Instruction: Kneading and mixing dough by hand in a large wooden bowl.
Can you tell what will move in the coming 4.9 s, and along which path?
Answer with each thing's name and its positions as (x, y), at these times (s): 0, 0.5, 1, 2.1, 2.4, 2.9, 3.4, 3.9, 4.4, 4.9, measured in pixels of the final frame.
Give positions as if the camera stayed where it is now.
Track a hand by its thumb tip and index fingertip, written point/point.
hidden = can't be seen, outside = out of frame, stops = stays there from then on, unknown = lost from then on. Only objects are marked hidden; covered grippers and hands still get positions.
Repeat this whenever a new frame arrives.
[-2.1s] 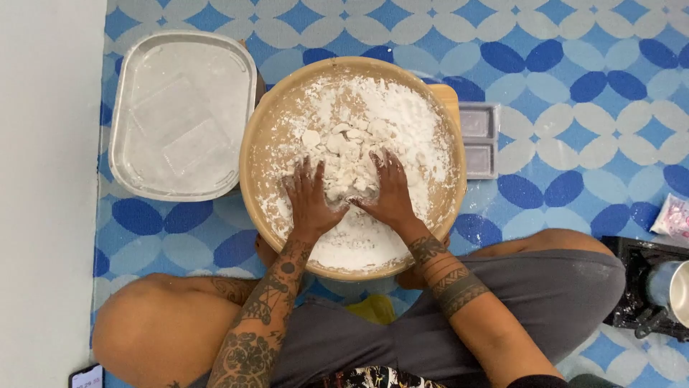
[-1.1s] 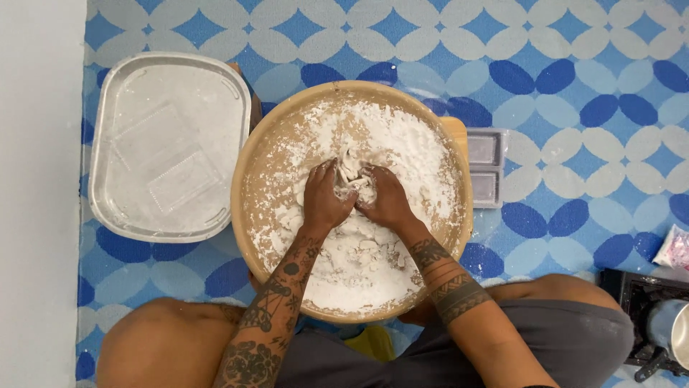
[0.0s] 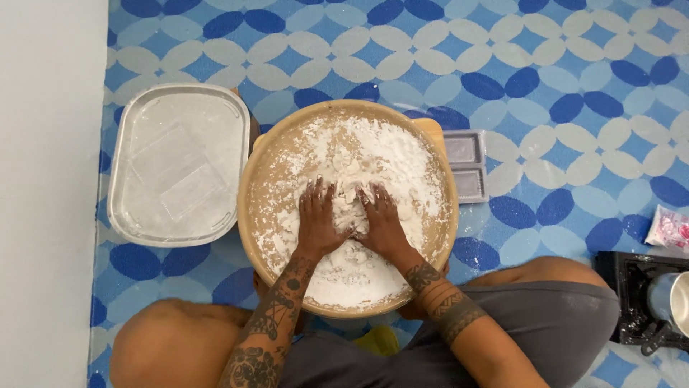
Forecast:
crumbly white dough: (347, 209) (347, 203) (347, 190) (347, 193) (346, 190) (347, 185) (348, 183) (343, 178) (347, 182) (350, 196)
left hand: (355, 228)/(333, 185) (356, 234)/(334, 182) (352, 223)/(336, 171) (348, 210)/(332, 176) (353, 209)/(323, 171) (339, 207)/(300, 189) (338, 182)/(318, 156) (342, 182)/(333, 156) (342, 185)/(338, 162) (328, 258)/(326, 200)
right hand: (347, 240)/(358, 191) (355, 225)/(357, 191) (354, 216)/(358, 182) (359, 209)/(361, 185) (356, 210)/(360, 179) (360, 214)/(387, 188) (354, 196)/(363, 166) (347, 182)/(352, 166) (353, 175)/(357, 166) (359, 256)/(349, 249)

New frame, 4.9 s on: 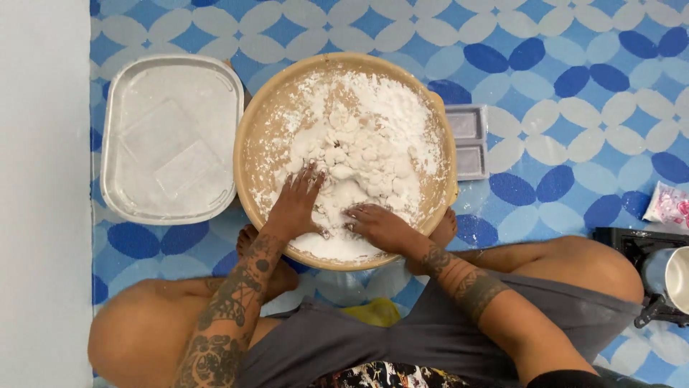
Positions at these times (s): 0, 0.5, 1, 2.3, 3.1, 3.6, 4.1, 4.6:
crumbly white dough: (348, 172) (357, 158) (359, 156) (342, 168) (343, 165) (357, 165) (359, 162) (351, 165)
left hand: (326, 236)/(323, 176) (355, 172)/(327, 129) (370, 151)/(350, 131) (341, 195)/(328, 147) (337, 188)/(325, 140) (352, 177)/(341, 147) (353, 176)/(342, 148) (353, 188)/(331, 142)
right hand: (357, 233)/(347, 226) (373, 186)/(394, 169) (355, 194)/(380, 159) (353, 194)/(352, 150) (356, 191)/(354, 150) (374, 169)/(378, 148) (382, 129)/(391, 114) (356, 193)/(374, 153)

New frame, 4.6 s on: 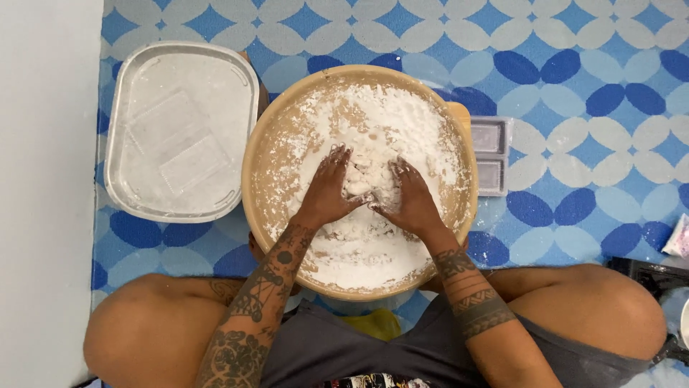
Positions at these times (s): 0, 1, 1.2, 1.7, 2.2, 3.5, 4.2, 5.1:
left hand: (368, 203)/(349, 153) (368, 180)/(357, 159) (362, 173)/(350, 154) (319, 158)/(313, 147) (310, 159)/(315, 156) (352, 193)/(343, 171) (363, 217)/(349, 162) (355, 148)/(334, 123)
right hand: (371, 210)/(393, 168) (377, 185)/(385, 166) (379, 176)/(388, 159) (421, 161)/(425, 148) (429, 163)/(421, 165) (398, 192)/(409, 188) (359, 212)/(384, 179) (369, 203)/(374, 172)

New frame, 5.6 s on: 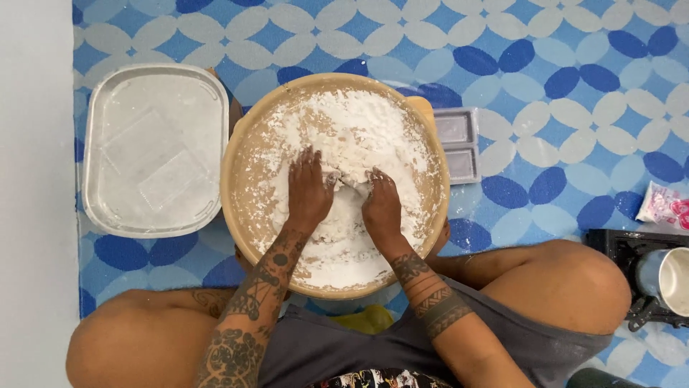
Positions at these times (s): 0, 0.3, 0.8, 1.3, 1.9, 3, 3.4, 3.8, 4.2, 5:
crumbly white dough: (346, 181) (347, 174) (353, 172) (349, 169) (346, 170) (352, 170) (354, 168) (353, 165) (350, 169) (343, 183)
left hand: (337, 181)/(318, 154) (337, 188)/(320, 162) (339, 188)/(319, 161) (341, 185)/(321, 158) (345, 188)/(318, 158) (339, 189)/(317, 157) (340, 189)/(317, 157) (343, 190)/(317, 158) (342, 189)/(316, 157) (336, 265)/(350, 210)
right hand: (371, 190)/(370, 180) (361, 188)/(374, 163) (368, 174)/(396, 157) (353, 182)/(383, 149) (362, 178)/(377, 154) (381, 162)/(395, 144) (385, 169)/(410, 147) (385, 173)/(402, 151) (365, 191)/(373, 175) (368, 248)/(389, 213)

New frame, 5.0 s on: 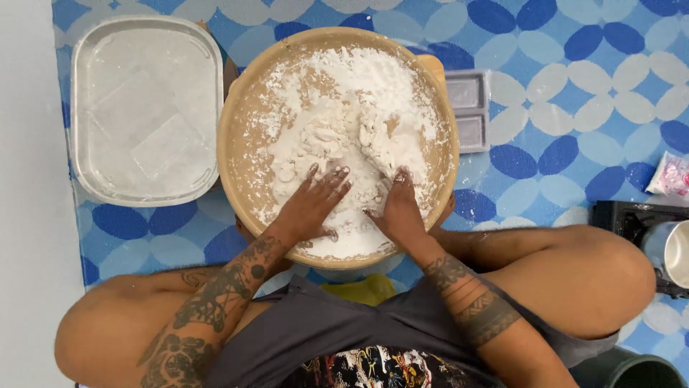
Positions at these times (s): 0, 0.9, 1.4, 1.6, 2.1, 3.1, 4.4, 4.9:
crumbly white dough: (347, 153) (342, 133) (341, 137) (335, 137) (333, 145) (322, 156) (316, 152) (337, 154)
left hand: (340, 238)/(354, 182) (352, 161)/(298, 121) (334, 152)/(299, 122) (314, 149)/(289, 126) (308, 150)/(299, 133) (319, 184)/(281, 122) (306, 167)/(306, 142) (342, 197)/(313, 130)
right hand: (372, 220)/(394, 186) (352, 164)/(384, 126) (356, 167)/(384, 134) (357, 167)/(383, 132) (362, 159)/(383, 130) (327, 206)/(325, 157) (318, 162)/(320, 126) (357, 163)/(369, 135)

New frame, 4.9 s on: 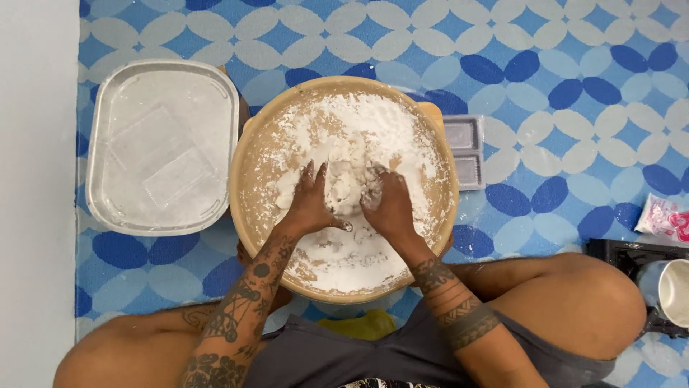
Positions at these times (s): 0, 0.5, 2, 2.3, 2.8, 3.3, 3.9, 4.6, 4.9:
crumbly white dough: (344, 188) (358, 178) (326, 184) (344, 193) (333, 196) (341, 183) (359, 180) (344, 173) (348, 167)
left hand: (350, 228)/(323, 164) (345, 216)/(339, 158) (288, 145)/(303, 141) (307, 143)/(317, 143) (319, 175)/(302, 160) (330, 176)/(316, 157) (351, 189)/(332, 160) (342, 182)/(333, 150) (345, 183)/(334, 149)
right hand: (364, 196)/(376, 170) (389, 147)/(392, 128) (317, 148)/(321, 139) (310, 161)/(312, 152) (330, 160)/(337, 143) (345, 209)/(349, 185) (406, 136)/(410, 129) (344, 182)/(342, 163) (345, 187)/(360, 148)

